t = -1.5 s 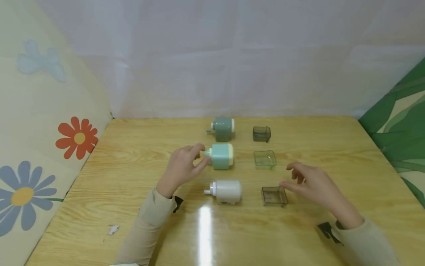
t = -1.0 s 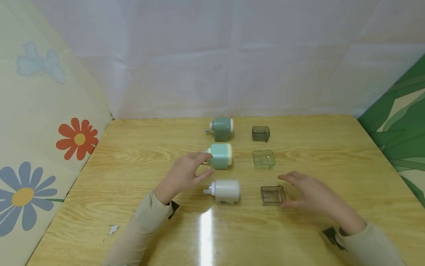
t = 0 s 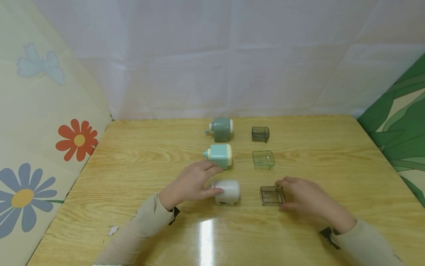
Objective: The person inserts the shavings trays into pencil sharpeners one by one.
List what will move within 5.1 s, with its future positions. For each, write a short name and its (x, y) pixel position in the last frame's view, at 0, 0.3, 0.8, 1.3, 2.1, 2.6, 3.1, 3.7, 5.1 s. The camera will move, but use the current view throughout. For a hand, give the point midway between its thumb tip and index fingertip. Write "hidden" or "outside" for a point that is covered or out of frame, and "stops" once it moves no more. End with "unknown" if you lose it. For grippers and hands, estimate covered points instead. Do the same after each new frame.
smoky brown transparent shavings tray: (272, 195) (273, 195) (271, 195) (268, 194) (265, 194) (265, 194) (265, 194) (261, 193) (256, 193)
left hand: (232, 181) (233, 183) (235, 185) (236, 186) (237, 187) (239, 190) stops
right hand: (286, 197) (286, 197) (285, 197) (283, 197) (279, 196) (279, 196) (279, 196) (275, 195) (270, 194)

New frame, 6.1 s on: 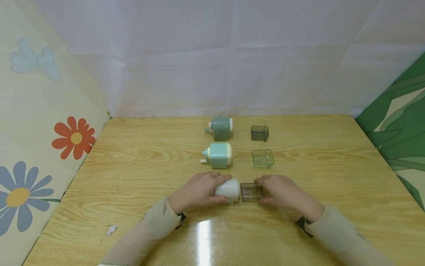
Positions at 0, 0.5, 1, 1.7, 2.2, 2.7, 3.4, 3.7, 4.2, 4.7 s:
smoky brown transparent shavings tray: (252, 191) (249, 192) (249, 191) (246, 191) (245, 191) (244, 193) stops
right hand: (266, 194) (263, 193) (263, 193) (260, 194) (258, 195) (257, 196) (254, 196) (256, 198) (252, 197) (250, 196)

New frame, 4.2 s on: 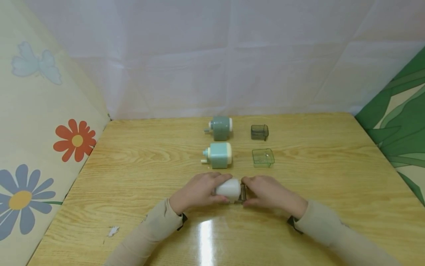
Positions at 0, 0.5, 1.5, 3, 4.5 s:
left hand: (239, 189) (239, 189) (240, 189) (235, 177) (227, 171)
right hand: (253, 197) (250, 195) (245, 197) (255, 182) (273, 158)

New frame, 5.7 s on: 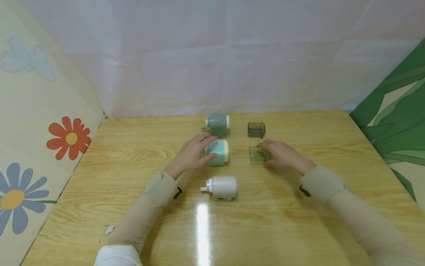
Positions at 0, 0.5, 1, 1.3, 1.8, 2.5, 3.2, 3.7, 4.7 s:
light green transparent shavings tray: (260, 155) (260, 155) (260, 154) (260, 154) (258, 155) (255, 155) (251, 155) (248, 155) (243, 155)
right hand: (270, 155) (270, 156) (269, 156) (269, 155) (268, 155) (265, 155) (261, 155) (258, 155) (252, 156)

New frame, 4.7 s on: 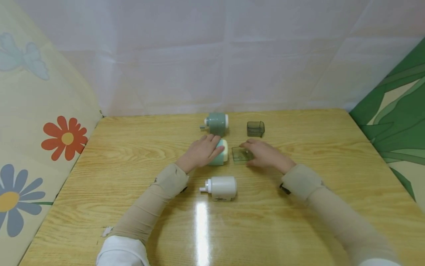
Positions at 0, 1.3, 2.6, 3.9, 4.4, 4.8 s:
light green transparent shavings tray: (242, 154) (237, 155) (234, 155) stops
right hand: (251, 156) (245, 156) (241, 156) (236, 157) (238, 155) (242, 155)

